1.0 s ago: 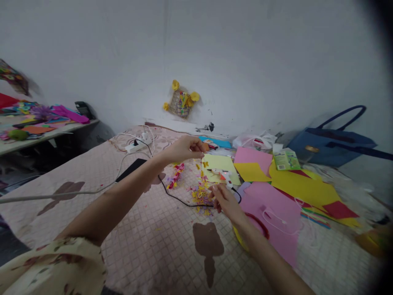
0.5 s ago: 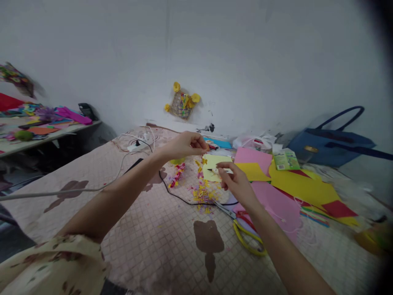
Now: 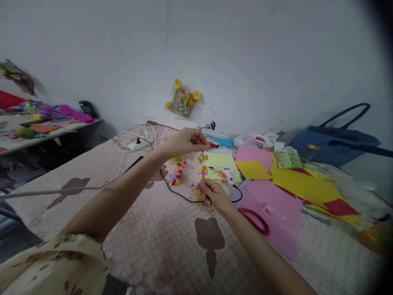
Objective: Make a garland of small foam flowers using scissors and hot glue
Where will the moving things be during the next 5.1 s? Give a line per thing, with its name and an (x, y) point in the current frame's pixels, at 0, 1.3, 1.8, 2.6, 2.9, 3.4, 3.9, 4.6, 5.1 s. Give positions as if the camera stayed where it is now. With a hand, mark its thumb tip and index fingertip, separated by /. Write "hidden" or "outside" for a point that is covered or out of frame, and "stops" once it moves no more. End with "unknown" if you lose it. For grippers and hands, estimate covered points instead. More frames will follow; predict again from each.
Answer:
thin strand of small yellow and pink flowers: (204, 170) (180, 143) (192, 158) (203, 167) (205, 166) (205, 169) (202, 169) (201, 171) (198, 171)
red and yellow handled scissors: (247, 221) (247, 221) (242, 220) (261, 205) (255, 203) (260, 209) stops
left hand: (207, 150)/(207, 148) (179, 131)/(177, 130) (197, 147)/(196, 145) (206, 152)/(205, 151) (208, 153)/(209, 151) (208, 154)/(209, 152) (205, 154)/(204, 153) (201, 160)/(201, 157) (199, 162)/(200, 159)

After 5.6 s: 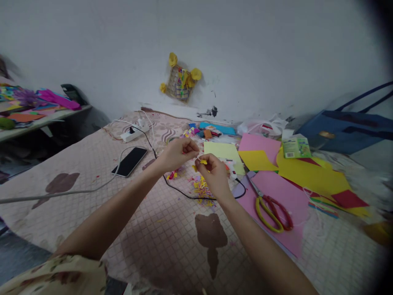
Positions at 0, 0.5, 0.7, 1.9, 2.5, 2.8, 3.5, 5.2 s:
thick pink, purple, red and yellow flower garland: (173, 175) (173, 175) (173, 175) (173, 175) (173, 175) (173, 175) (173, 175) (176, 165)
left hand: (199, 154)/(199, 153) (199, 152)/(199, 150) (200, 153)/(200, 151) (196, 156)/(195, 157) (194, 156)/(196, 153) (194, 156)/(192, 157) (190, 153)/(188, 156) (178, 165)/(175, 156)
right hand: (196, 162)/(198, 163) (205, 156)/(197, 161) (201, 155)/(198, 158) (196, 157)/(197, 164) (194, 157)/(194, 162) (194, 159)/(193, 164) (192, 158)/(191, 161) (207, 158)/(205, 162)

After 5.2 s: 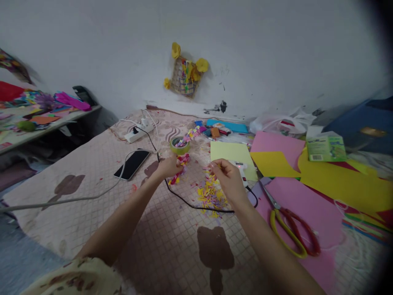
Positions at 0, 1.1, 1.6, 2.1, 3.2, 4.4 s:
thin strand of small yellow and pink flowers: (211, 177) (208, 184) (210, 191) (205, 222) (207, 208) (207, 208)
thick pink, purple, red and yellow flower garland: (179, 168) (183, 184) (183, 189) (179, 190) (175, 186) (174, 187)
white hot glue gun: (240, 170) (240, 170) (240, 170) (240, 170) (246, 160) (228, 171)
left hand: (181, 168)/(178, 158) (182, 188)/(190, 172) (180, 191)/(191, 176) (178, 194)/(186, 179) (173, 186)/(180, 175) (171, 184)/(179, 174)
right hand: (211, 165)/(209, 169) (215, 182)/(214, 189) (215, 191)/(214, 198) (212, 226)/(210, 224) (243, 173)/(243, 176) (223, 184)/(220, 184)

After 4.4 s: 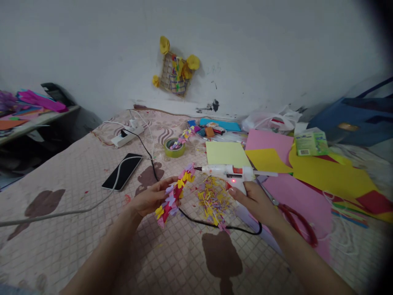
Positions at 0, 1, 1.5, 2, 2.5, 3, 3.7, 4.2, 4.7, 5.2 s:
thin strand of small yellow and pink flowers: (216, 220) (216, 220) (216, 220) (216, 220) (216, 220) (216, 220) (209, 206) (207, 205) (207, 203) (208, 206)
thick pink, purple, red and yellow flower garland: (175, 195) (175, 195) (175, 195) (175, 195) (175, 194) (176, 194) (176, 196) (177, 196) (182, 199) (183, 199)
white hot glue gun: (232, 175) (232, 175) (233, 175) (233, 176) (233, 175) (237, 162) (241, 170) stops
left hand: (172, 193)/(178, 180) (172, 193)/(179, 180) (173, 193)/(180, 181) (172, 192)/(180, 181) (172, 193)/(180, 180) (173, 194)/(180, 181) (174, 195)/(180, 183) (175, 197)/(181, 184) (182, 203)/(187, 184) (183, 205)/(188, 184)
right hand: (228, 188)/(224, 188) (228, 190)/(221, 186) (228, 191)/(221, 185) (228, 191)/(220, 186) (230, 190)/(222, 188) (235, 167)/(239, 175) (207, 200)/(207, 201) (207, 199)/(206, 202) (212, 185)/(212, 188) (207, 181)/(208, 186)

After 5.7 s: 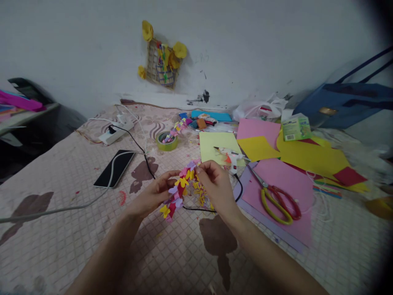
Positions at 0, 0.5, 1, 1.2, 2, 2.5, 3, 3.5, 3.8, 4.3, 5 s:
thin strand of small yellow and pink flowers: (198, 186) (198, 186) (198, 187) (198, 187) (199, 186) (200, 187) (200, 186) (200, 187) (200, 189) (206, 198) (213, 209)
thick pink, purple, red and yellow flower garland: (178, 189) (178, 190) (177, 190) (177, 190) (177, 191) (178, 191) (178, 191) (178, 193) (179, 196) (181, 208) (183, 216)
left hand: (178, 194)/(183, 175) (178, 194)/(183, 175) (177, 196)/(182, 178) (176, 196)/(183, 178) (176, 197)/(183, 179) (177, 197)/(184, 179) (178, 198)/(185, 180) (178, 199)/(185, 181) (179, 202)/(187, 184) (182, 214)/(190, 191) (182, 222)/(191, 194)
right hand: (197, 168)/(199, 174) (197, 168)/(198, 175) (196, 170)/(197, 175) (196, 171)/(197, 175) (197, 171)/(198, 173) (199, 172)/(198, 165) (199, 172)/(198, 167) (200, 174)/(197, 169) (199, 175)/(197, 172) (204, 184)/(202, 180) (209, 191)/(208, 188)

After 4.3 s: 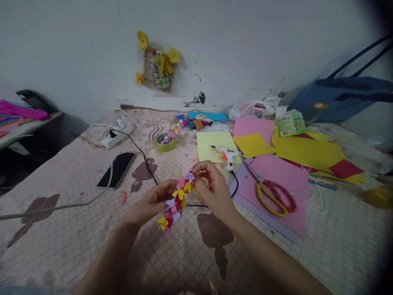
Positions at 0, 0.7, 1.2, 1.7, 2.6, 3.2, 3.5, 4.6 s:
thin strand of small yellow and pink flowers: (193, 187) (195, 190) (196, 190) (198, 184) (195, 185) (186, 171) (174, 152) (203, 159)
thick pink, purple, red and yellow flower garland: (176, 201) (178, 207) (176, 206) (175, 202) (172, 186) (165, 170) (159, 158) (177, 156)
left hand: (177, 206)/(185, 186) (176, 213)/(186, 188) (176, 210)/(185, 187) (175, 205)/(183, 185) (170, 193)/(176, 173) (165, 179)/(166, 158) (158, 167)/(158, 147) (177, 166)/(178, 140)
right hand: (197, 178)/(195, 175) (201, 184)/(199, 181) (203, 182)/(196, 179) (197, 189)/(193, 179) (199, 183)/(197, 166) (203, 197)/(201, 178) (212, 197)/(207, 186) (205, 171)/(208, 156)

